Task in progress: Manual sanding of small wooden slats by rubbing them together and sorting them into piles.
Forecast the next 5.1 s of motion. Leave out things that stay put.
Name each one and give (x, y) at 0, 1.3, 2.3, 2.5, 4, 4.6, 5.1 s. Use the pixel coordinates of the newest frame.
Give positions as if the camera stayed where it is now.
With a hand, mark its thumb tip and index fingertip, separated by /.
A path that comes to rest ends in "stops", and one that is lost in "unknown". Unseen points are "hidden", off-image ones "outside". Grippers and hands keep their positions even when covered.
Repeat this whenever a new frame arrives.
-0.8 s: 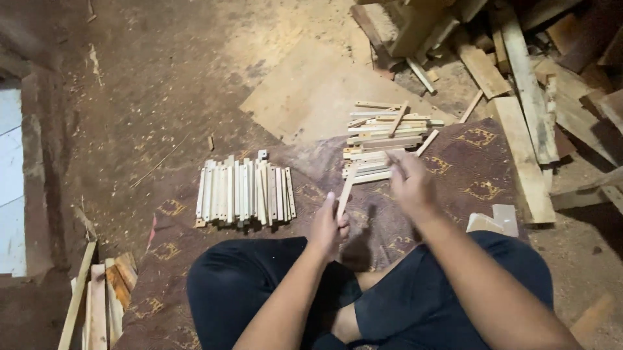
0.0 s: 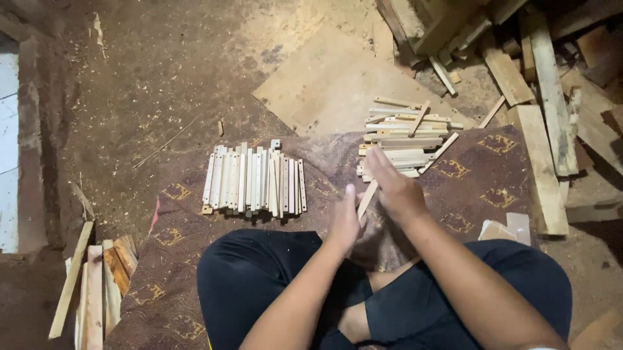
small pale wooden slat: (368, 197) (362, 193) (374, 186) (376, 183) (358, 191) (365, 180) (358, 179)
left hand: (347, 188)/(373, 203) (338, 179)/(369, 195) (364, 198)/(371, 192) (359, 193)/(379, 195) (361, 188)/(357, 210) (359, 193)/(364, 182) (364, 197)/(363, 187)
right hand: (377, 177)/(364, 156) (386, 185)/(365, 160) (388, 164)/(385, 151) (392, 163)/(386, 145) (372, 186)/(354, 169) (382, 166)/(367, 147) (377, 193)/(354, 175)

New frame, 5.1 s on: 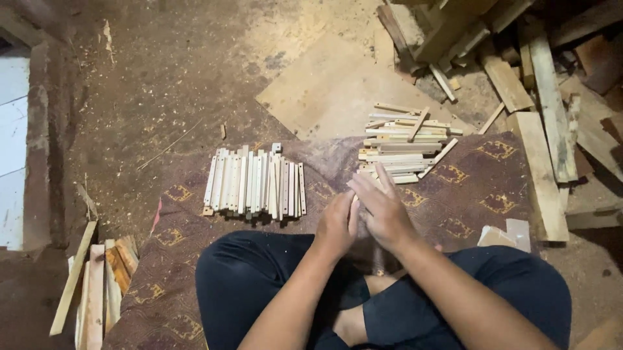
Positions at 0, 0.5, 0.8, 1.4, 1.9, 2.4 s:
small pale wooden slat: (353, 185) (346, 184) (337, 177) (352, 200) stops
small folded piece of sandpaper: hidden (391, 183) (372, 188) hidden hidden hidden
left hand: (358, 203)/(357, 193) (352, 192)/(348, 189) (342, 185)/(348, 188) (347, 185)/(342, 214) (345, 191)/(352, 206) (341, 193)/(344, 214)
right hand: (372, 199)/(349, 181) (378, 185)/(376, 175) (374, 194)/(364, 182) (374, 175)/(359, 159) (374, 189)/(353, 173) (348, 211)/(344, 195)

